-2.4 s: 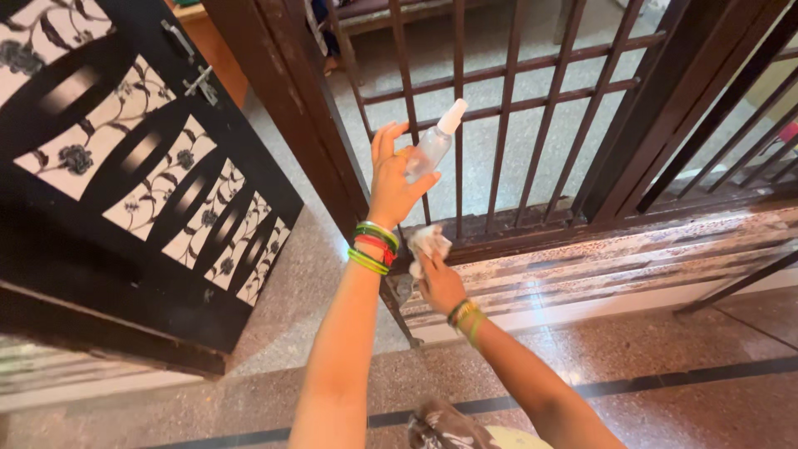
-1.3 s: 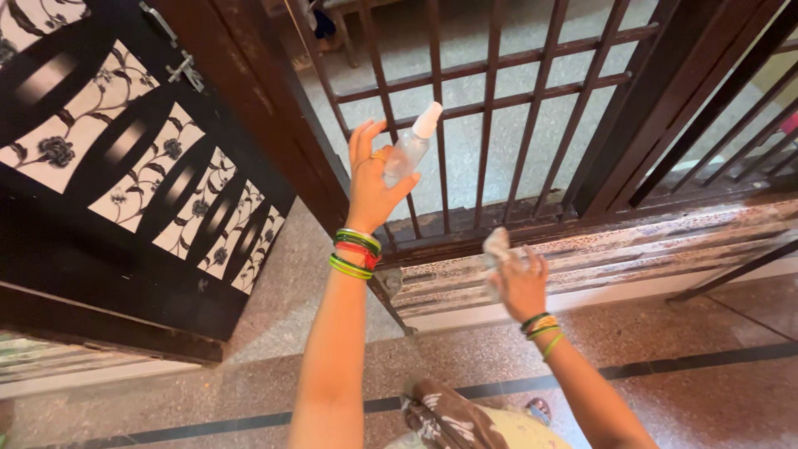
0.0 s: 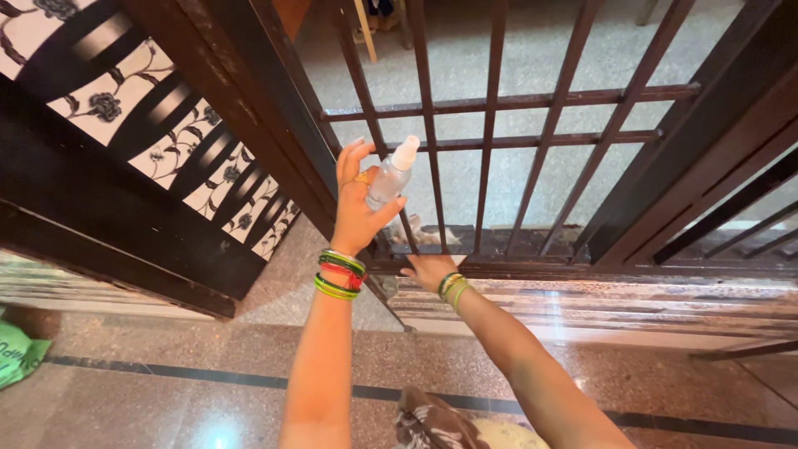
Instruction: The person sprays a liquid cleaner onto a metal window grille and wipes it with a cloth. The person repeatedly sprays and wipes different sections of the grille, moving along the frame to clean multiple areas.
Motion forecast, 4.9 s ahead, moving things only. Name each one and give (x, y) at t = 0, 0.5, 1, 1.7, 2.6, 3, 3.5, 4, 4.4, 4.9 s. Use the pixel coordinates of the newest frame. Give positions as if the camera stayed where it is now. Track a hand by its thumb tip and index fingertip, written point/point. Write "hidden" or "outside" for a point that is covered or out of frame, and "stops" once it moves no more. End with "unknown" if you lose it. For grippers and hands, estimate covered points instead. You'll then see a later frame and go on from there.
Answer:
white cleaning cloth: (421, 236) (542, 235) (409, 237) (567, 257) (569, 250) (568, 242) (564, 260) (615, 169) (572, 226) (606, 183)
right hand: (402, 273)/(399, 238) (506, 255)/(530, 222) (394, 277)/(393, 234) (557, 286)/(540, 266) (568, 284)/(579, 243) (562, 276)/(565, 228) (575, 270)/(573, 248) (631, 153)/(678, 127) (579, 222)/(590, 212) (612, 201)/(648, 181)

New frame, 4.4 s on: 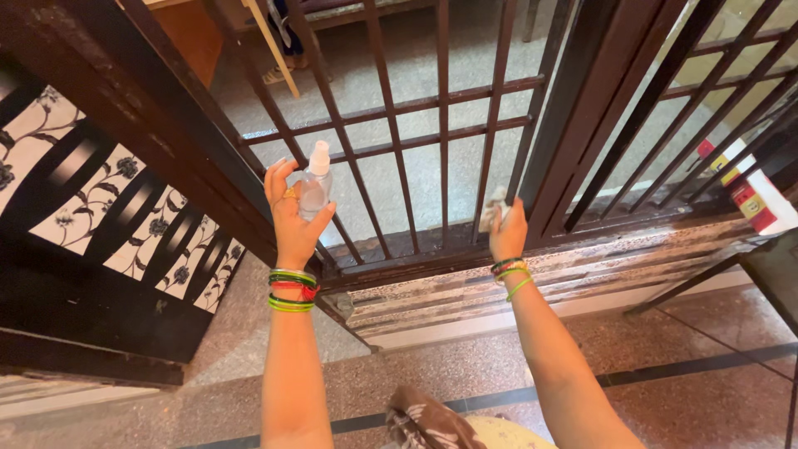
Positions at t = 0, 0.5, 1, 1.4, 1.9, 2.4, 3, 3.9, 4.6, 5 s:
clear spray bottle with white nozzle: (315, 182) (315, 179) (314, 180) (314, 178) (311, 179) (195, 187) (195, 187) (155, 130) (149, 123) (151, 125)
white cleaning cloth: (494, 212) (504, 165) (468, 211) (456, 206) (434, 227) (389, 175) (416, 250) (273, 254) (243, 173) (318, 247)
left hand: (334, 205)/(320, 190) (333, 204)/(318, 190) (334, 204)/(319, 187) (331, 208)/(319, 194) (329, 209)/(316, 191) (219, 206)/(231, 197) (223, 200)/(235, 195) (180, 167)/(202, 141) (180, 163)/(204, 143) (183, 161)/(207, 146)
right hand: (498, 207)/(505, 197) (511, 179)/(536, 158) (470, 213)/(477, 197) (449, 223)/(479, 203) (439, 225)/(445, 213) (399, 177)/(408, 162) (414, 256)/(424, 241) (298, 272)/(262, 255) (261, 207)/(247, 178) (322, 268)/(318, 252)

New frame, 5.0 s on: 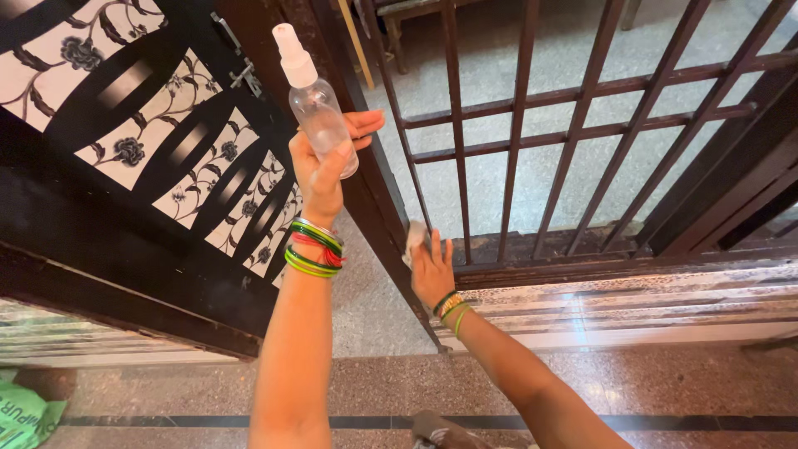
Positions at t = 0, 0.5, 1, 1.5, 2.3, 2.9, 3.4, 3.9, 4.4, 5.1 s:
clear spray bottle with white nozzle: (314, 102) (318, 94) (319, 97) (321, 98) (323, 96) (325, 94) (322, 93) (323, 91) (316, 94) (295, 107)
white cleaning cloth: (416, 241) (426, 286) (408, 183) (435, 264) (459, 248) (515, 157) (493, 255) (550, 150) (523, 249) (572, 201)
left hand: (344, 143)/(359, 128) (349, 136)/(361, 121) (348, 135)/(361, 118) (350, 136)/(363, 123) (353, 133)/(363, 119) (355, 131)/(367, 110) (356, 132)/(364, 116) (356, 132)/(365, 113) (353, 133)/(358, 120) (339, 137)/(341, 124)
right hand: (419, 263)/(417, 246) (433, 300)/(427, 276) (402, 174)/(412, 163) (432, 267)/(441, 242) (456, 239)/(474, 220) (509, 154)/(522, 140) (509, 241)/(499, 240) (557, 147)/(564, 139) (525, 248)/(534, 236) (575, 196)/(572, 198)

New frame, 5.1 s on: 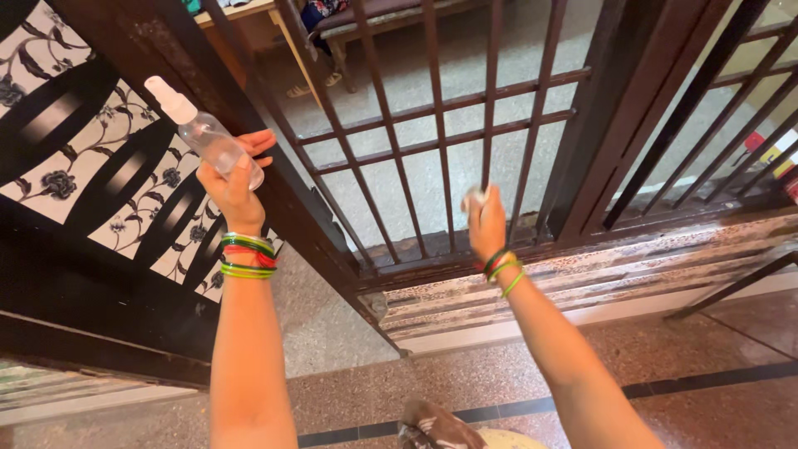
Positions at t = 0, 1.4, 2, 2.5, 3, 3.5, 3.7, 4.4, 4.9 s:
clear spray bottle with white nozzle: (206, 133) (334, 165) (332, 160) (339, 161) (336, 163) (337, 163) (338, 160) (346, 159) (355, 160)
white cleaning cloth: (474, 201) (517, 247) (553, 169) (539, 294) (550, 239) (548, 239) (541, 234) (520, 257) (413, 263)
left hand: (246, 156)/(251, 145) (361, 186)/(344, 170) (360, 180)/(350, 168) (363, 184)/(353, 174) (361, 186)/(347, 168) (361, 186)/(345, 165) (362, 186)/(345, 162) (369, 187)/(351, 164) (373, 188)/(358, 167)
right hand: (475, 196)/(474, 199) (521, 243)/(528, 222) (550, 175)/(568, 153) (542, 297)/(537, 279) (548, 266)/(539, 241) (555, 262)/(546, 238) (544, 248)/(543, 231) (515, 267)/(528, 249) (392, 296)/(386, 271)

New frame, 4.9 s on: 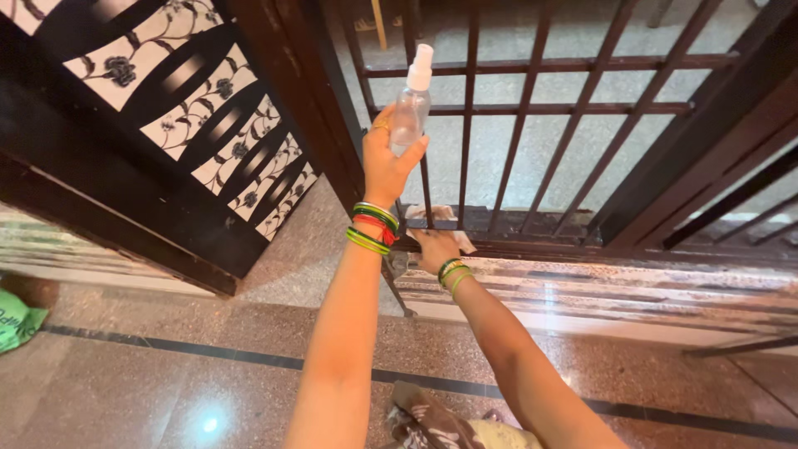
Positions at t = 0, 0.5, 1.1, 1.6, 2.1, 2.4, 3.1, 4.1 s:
clear spray bottle with white nozzle: (411, 104) (403, 105) (418, 105) (416, 104) (426, 102) (422, 104) (409, 96) (390, 85)
white cleaning cloth: (444, 227) (553, 219) (428, 217) (524, 237) (444, 245) (474, 247) (558, 254) hidden
left hand: (425, 139)/(413, 112) (417, 140)/(406, 115) (427, 141)/(414, 129) (425, 141)/(414, 125) (431, 141)/(419, 129) (426, 143)/(415, 128) (422, 134)/(401, 98) (413, 121)/(398, 95)
right hand: (415, 255)/(414, 229) (518, 224)/(537, 221) (398, 244)/(407, 224) (505, 259)/(516, 232) (441, 266)/(432, 247) (382, 267)/(377, 253) (553, 264)/(562, 254) unknown

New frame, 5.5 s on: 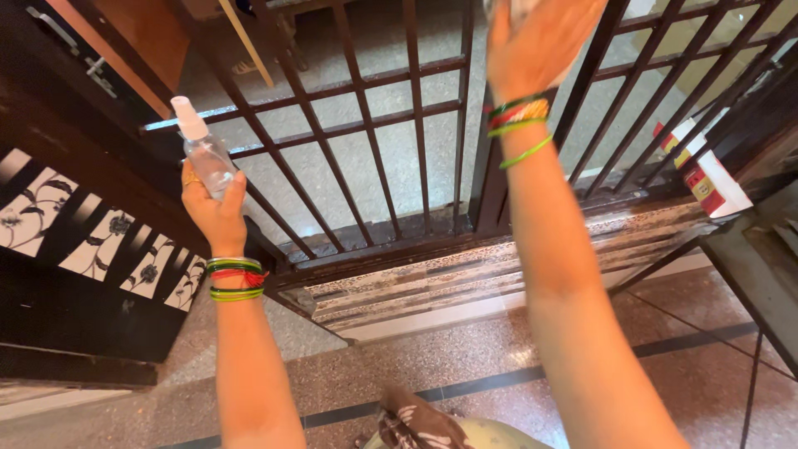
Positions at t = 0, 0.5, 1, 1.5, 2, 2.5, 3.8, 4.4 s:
clear spray bottle with white nozzle: (204, 148) (218, 151) (224, 153) (221, 150) (214, 151) (217, 150) (224, 152) (228, 154)
white cleaning cloth: (521, 17) (495, 163) (484, 231) (592, 13) (512, 124) (487, 231) (451, 226) (420, 161)
left hand: (241, 174)/(220, 158) (253, 173)/(231, 155) (255, 178)/(228, 156) (252, 175)/(222, 153) (248, 175)/(225, 156) (249, 178)/(220, 155) (253, 181)/(231, 158) (256, 182)/(234, 159)
right hand: outside (479, 158)/(535, 139) (471, 233)/(512, 217) (505, 44)/outside (482, 125)/(541, 96) (471, 237)/(509, 219) (457, 237)/(461, 214) (420, 167)/(423, 149)

